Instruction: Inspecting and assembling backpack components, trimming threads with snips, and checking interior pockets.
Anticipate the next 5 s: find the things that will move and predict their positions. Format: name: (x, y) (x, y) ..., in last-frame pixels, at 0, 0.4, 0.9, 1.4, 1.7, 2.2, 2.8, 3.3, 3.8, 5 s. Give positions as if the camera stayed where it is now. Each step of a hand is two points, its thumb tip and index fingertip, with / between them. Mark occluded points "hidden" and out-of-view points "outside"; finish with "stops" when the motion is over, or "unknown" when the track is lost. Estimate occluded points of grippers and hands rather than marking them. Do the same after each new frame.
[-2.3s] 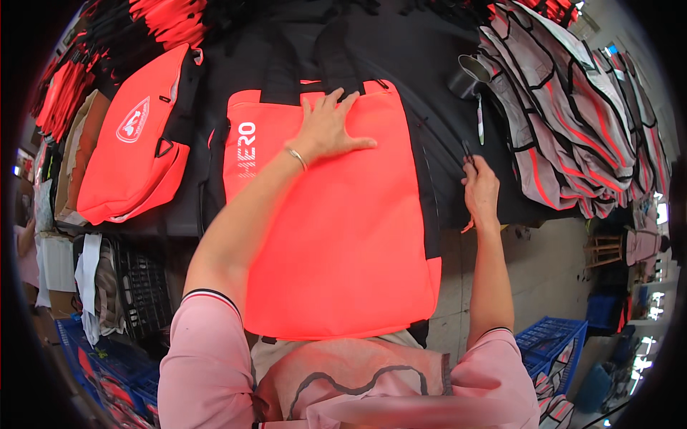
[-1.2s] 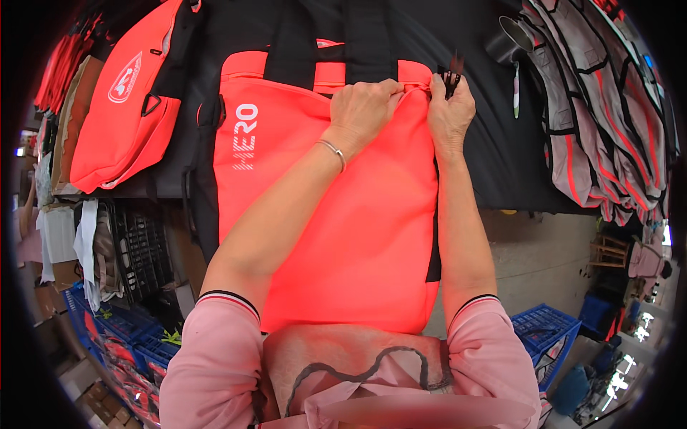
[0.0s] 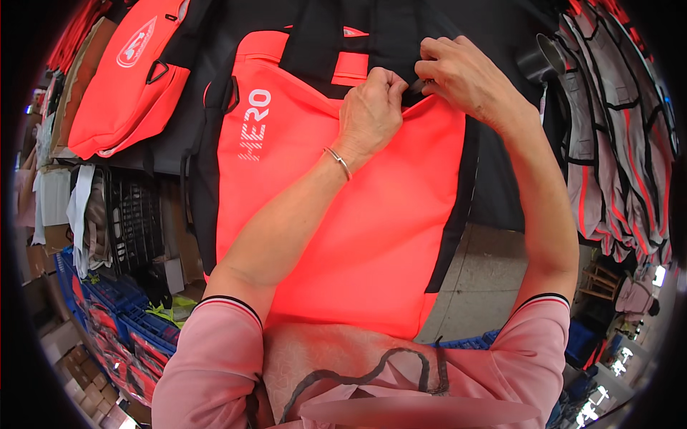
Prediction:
black thread snips: (419, 86) (436, 57) (421, 70) (404, 74) (345, 68) (339, 78) (427, 67) (422, 67) (409, 67) (409, 59)
left hand: (398, 84)/(391, 86) (438, 189)/(425, 183) (327, 75)/(333, 62) (317, 77)/(311, 76) (313, 78)/(309, 78) (316, 77)/(310, 79) (373, 85)/(356, 80) (371, 84)/(359, 77) (361, 84)/(351, 86) (374, 72)/(371, 75)
right hand: (425, 83)/(434, 77) (430, 71)/(439, 62) (418, 68)/(427, 64) (398, 73)/(411, 60) (346, 74)/(361, 61) (342, 79)/(355, 65) (414, 88)/(428, 57) (410, 85)/(426, 61) (399, 78)/(417, 59) (411, 66)/(421, 54)

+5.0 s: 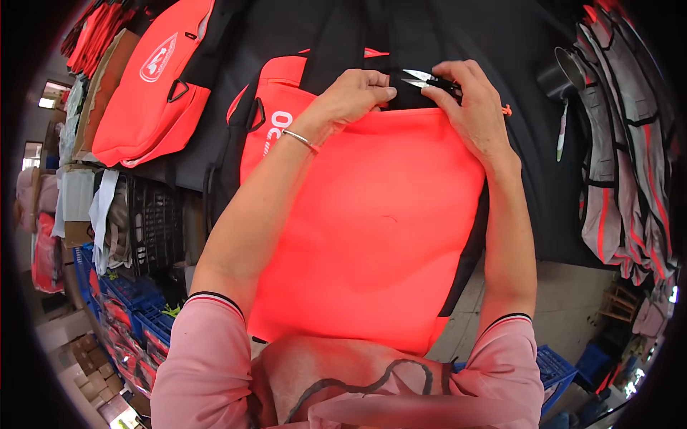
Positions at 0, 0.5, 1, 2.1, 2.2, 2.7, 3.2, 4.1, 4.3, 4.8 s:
neon red HERO backpack: (363, 198) (364, 200) (365, 200) (340, 204) (340, 204) (339, 206) (343, 206) (350, 205) (343, 207) (339, 207)
black thread snips: (427, 79) (414, 87) (427, 84) (365, 53) (366, 53) (321, 81) (308, 96) (384, 39) (357, 77) (389, 61)
left hand: (393, 92)/(391, 95) (396, 94)/(395, 102) (398, 93)/(403, 100) (307, 97)/(304, 88) (306, 97)/(303, 87) (293, 103)/(287, 100) (292, 101)/(287, 101) (331, 120)/(325, 121) (319, 139)/(313, 136) (323, 113)/(323, 90)
right hand: (429, 87)/(439, 74) (427, 92)/(435, 82) (434, 91)/(442, 85) (347, 60)/(357, 61) (346, 63)/(356, 63) (322, 88)/(339, 76) (310, 104)/(323, 91) (378, 43)/(386, 50) (350, 83)/(363, 72) (365, 64)/(376, 63)

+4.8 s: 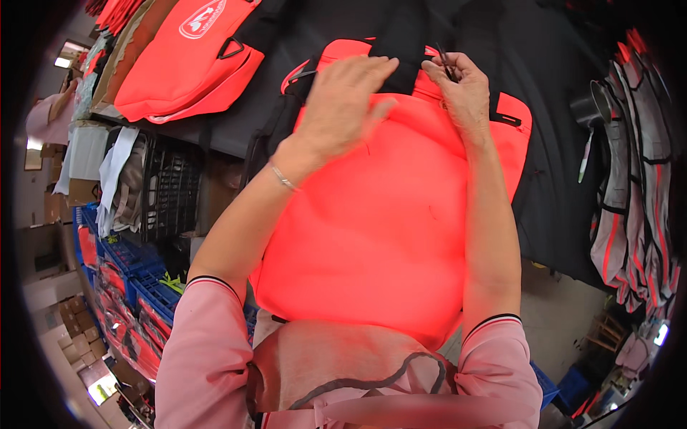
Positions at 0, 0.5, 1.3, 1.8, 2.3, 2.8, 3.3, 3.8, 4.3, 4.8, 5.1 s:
neon red HERO backpack: (381, 193) (391, 196) (361, 214) (358, 223) (359, 245) (361, 244) (365, 237) (365, 233) (364, 234) (371, 229) (360, 234)
black thread snips: (447, 64) (426, 100) (334, 85) (396, 104) (416, 103) (421, 92) (424, 87) (413, 96) (412, 94) (407, 97) (405, 98)
left hand: (381, 100)/(386, 78) (399, 149)/(395, 130) (320, 139)/(293, 112) (291, 221)/(291, 198) (304, 253)/(278, 208) (301, 275)/(284, 238) (300, 270)/(277, 241) (294, 185)/(285, 164) (279, 165)/(296, 166) (282, 153)/(287, 144) (287, 143)/(296, 140)
right hand: (425, 63)/(433, 63) (422, 106)/(440, 102) (318, 89)/(345, 68) (378, 108)/(376, 88) (389, 106)/(389, 89) (394, 93)/(397, 78) (395, 89)/(399, 78) (389, 94)/(390, 86) (387, 93)/(387, 84) (385, 94)/(384, 84) (382, 95)/(382, 84)

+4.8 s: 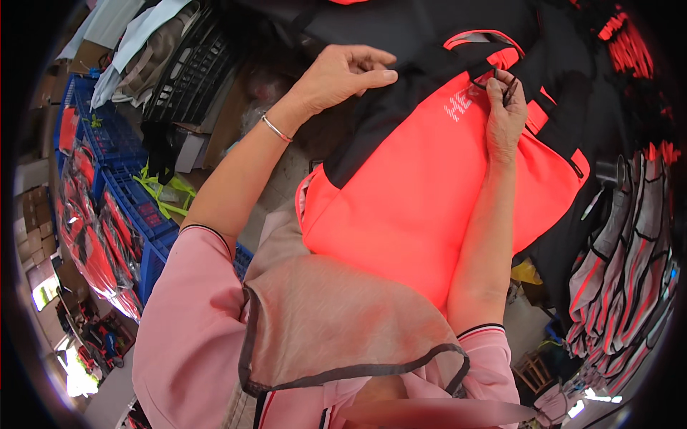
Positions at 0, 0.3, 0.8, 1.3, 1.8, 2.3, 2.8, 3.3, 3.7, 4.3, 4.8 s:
neon red HERO backpack: (424, 182) (423, 183) (430, 177) (459, 163) (462, 170) (473, 176) (477, 199) (483, 201) (475, 196) (469, 200) (466, 203)
black thread snips: (509, 91) (508, 91) (504, 95) (595, 108) (591, 152) (571, 228) (541, 207) (513, 246) (506, 247) (522, 254) (489, 241)
left hand: (393, 74)/(390, 69) (400, 68)/(400, 70) (403, 78)/(400, 72) (464, 71)/(485, 51) (508, 4)/(522, 40) (521, 209)/(528, 196) (495, 232)/(512, 229) (488, 228)/(505, 228) (478, 226)/(497, 231) (467, 234)/(486, 236) (414, 264)/(430, 254)
right hand: (493, 78)/(494, 71) (493, 78)/(494, 70) (489, 77)/(490, 70) (581, 95)/(578, 97) (558, 113)/(565, 104) (565, 203)/(565, 201) (526, 200)/(514, 203) (511, 254)/(517, 251) (506, 251)/(509, 252) (517, 255)/(517, 255) (471, 235)/(463, 240)

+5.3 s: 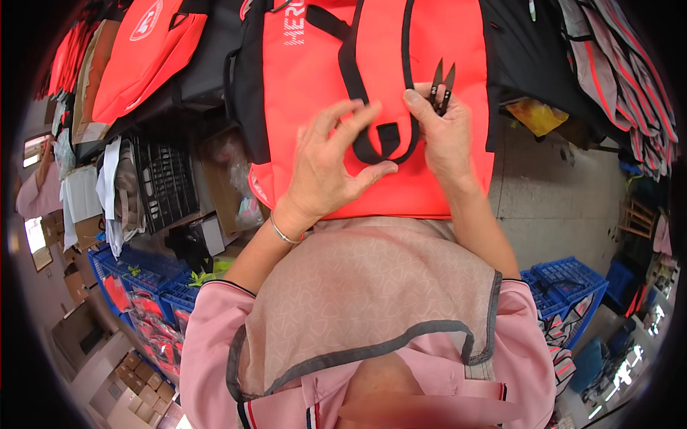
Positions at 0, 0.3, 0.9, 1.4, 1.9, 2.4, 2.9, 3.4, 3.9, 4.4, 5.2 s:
neon red HERO backpack: (365, 97) (368, 96) (367, 97) (364, 98) (366, 90) (368, 78) (367, 67) (355, 63) (363, 67) (366, 77) (366, 85)
black thread snips: (440, 89) (443, 82) (441, 87) (433, 96) (460, 112) (497, 38) outside (385, 7) (442, 20) (458, 85) (427, 95)
left hand: (384, 165)/(366, 108) (387, 162)/(368, 149) (387, 159)/(391, 144) (367, 105)/(363, 103) (394, 190)/(402, 157) outside outside outside (410, 87)/(406, 53) (399, 109)/(403, 90) (403, 113)/(408, 96)
right hand: (407, 93)/(406, 94) (408, 86)/(406, 89) (410, 90)/(407, 93) (400, 98)/(400, 99) (431, 114)/(431, 108) (475, 43)/(475, 40) outside (362, 9)/(366, 6) (404, 26)/(414, 33) (444, 85)/(448, 78) (428, 102)/(440, 92)

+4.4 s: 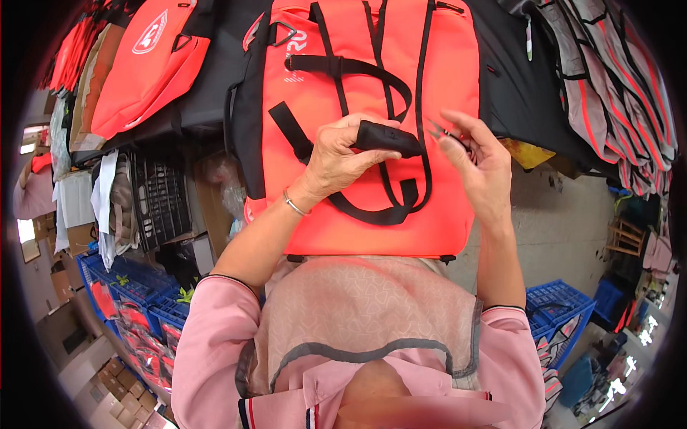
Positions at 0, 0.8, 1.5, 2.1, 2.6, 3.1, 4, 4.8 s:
neon red HERO backpack: (363, 123) (362, 130) (364, 134) (359, 142) (357, 143) (363, 135) (363, 146) (363, 147)
black thread snips: (451, 136) (420, 144) (415, 148) (482, 123) (435, 126) (413, 123) (423, 196) (420, 192)
left hand: (392, 156)/(398, 138) (396, 160)/(402, 144) (396, 164)/(402, 149) (359, 195)/(368, 191) (373, 196)/(365, 184) (383, 189)/(389, 167) (358, 183)/(369, 189) (361, 184)/(358, 195)
right hand: (437, 137)/(442, 128) (421, 151)/(433, 142) (421, 153)/(429, 146) (463, 125)/(469, 113) (408, 129)/(416, 131) (396, 129)/(405, 138) (420, 205)/(434, 185) (420, 205)/(430, 186)

